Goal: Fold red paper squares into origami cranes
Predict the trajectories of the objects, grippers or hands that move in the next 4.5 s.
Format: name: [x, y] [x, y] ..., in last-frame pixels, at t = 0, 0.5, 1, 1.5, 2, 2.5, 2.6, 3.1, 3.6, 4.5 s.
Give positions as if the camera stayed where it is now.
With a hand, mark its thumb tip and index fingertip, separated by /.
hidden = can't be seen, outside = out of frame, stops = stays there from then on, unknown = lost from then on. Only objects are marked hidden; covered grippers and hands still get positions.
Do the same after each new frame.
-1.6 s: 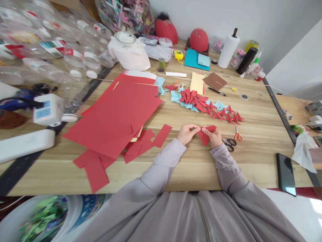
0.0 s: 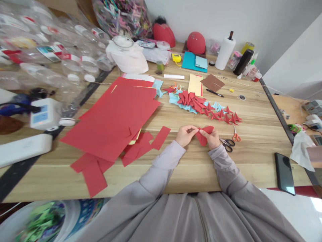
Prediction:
folded red paper square: [204, 134] [203, 135] [202, 135] [204, 134] [204, 136] [204, 135] [203, 135] [204, 135] [204, 137] [197, 136]
left hand: [200, 130]/[198, 131] [200, 131]/[198, 130] [197, 125]/[198, 126] [199, 129]/[198, 125] [201, 133]/[199, 128] [200, 131]/[198, 127] [200, 131]/[198, 127] [201, 133]/[199, 127] [201, 134]/[199, 127] [196, 128]/[195, 121]

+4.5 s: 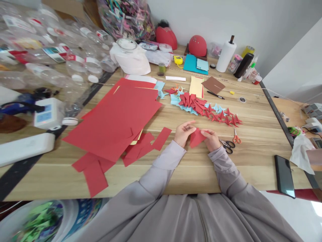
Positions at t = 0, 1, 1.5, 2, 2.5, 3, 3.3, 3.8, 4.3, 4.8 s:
folded red paper square: [197, 137] [198, 139] [196, 138] [195, 138] [194, 137] [197, 133] [203, 132] [202, 127] [203, 129] [202, 130]
left hand: [197, 129]/[195, 122] [199, 132]/[197, 126] [199, 131]/[196, 126] [198, 131]/[197, 126] [197, 128]/[195, 123] [195, 126]/[193, 121] [200, 131]/[198, 127] [199, 128]/[197, 129] [201, 132]/[198, 134] [198, 134]/[197, 138]
right hand: [202, 131]/[202, 131] [201, 131]/[201, 133] [198, 133]/[199, 133] [198, 134]/[198, 134] [199, 133]/[198, 132] [201, 132]/[201, 127] [208, 127]/[208, 125] [199, 132]/[200, 131] [199, 134]/[201, 134] [198, 136]/[201, 135]

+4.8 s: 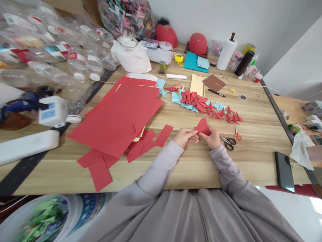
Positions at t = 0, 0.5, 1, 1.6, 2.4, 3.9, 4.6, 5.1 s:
folded red paper square: [203, 127] [202, 128] [202, 128] [201, 126] [198, 127] [195, 128] [197, 127] [198, 126]
right hand: [199, 133]/[202, 133] [198, 134]/[201, 131] [199, 134]/[201, 129] [199, 134]/[201, 126] [203, 131]/[205, 126] [202, 128]/[201, 136] stops

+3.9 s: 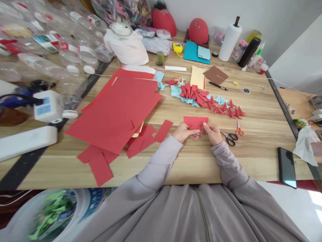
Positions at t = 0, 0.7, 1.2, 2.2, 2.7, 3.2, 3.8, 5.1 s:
right hand: [203, 123]/[201, 131] [199, 127]/[202, 131] [198, 128]/[200, 132] [205, 121]/[204, 131] [198, 127]/[203, 131] [202, 124]/[202, 132] [203, 123]/[204, 131] [201, 125]/[202, 130]

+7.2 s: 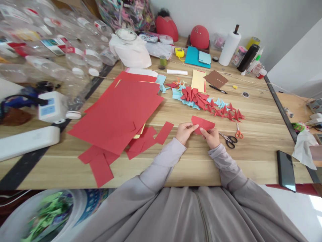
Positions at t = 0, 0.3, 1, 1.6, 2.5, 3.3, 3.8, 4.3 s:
right hand: [200, 128]/[201, 135] [201, 128]/[201, 134] [205, 124]/[204, 135] [206, 124]/[205, 135] [200, 129]/[200, 134] [202, 127]/[202, 135] [196, 132]/[199, 136] [197, 132]/[200, 137]

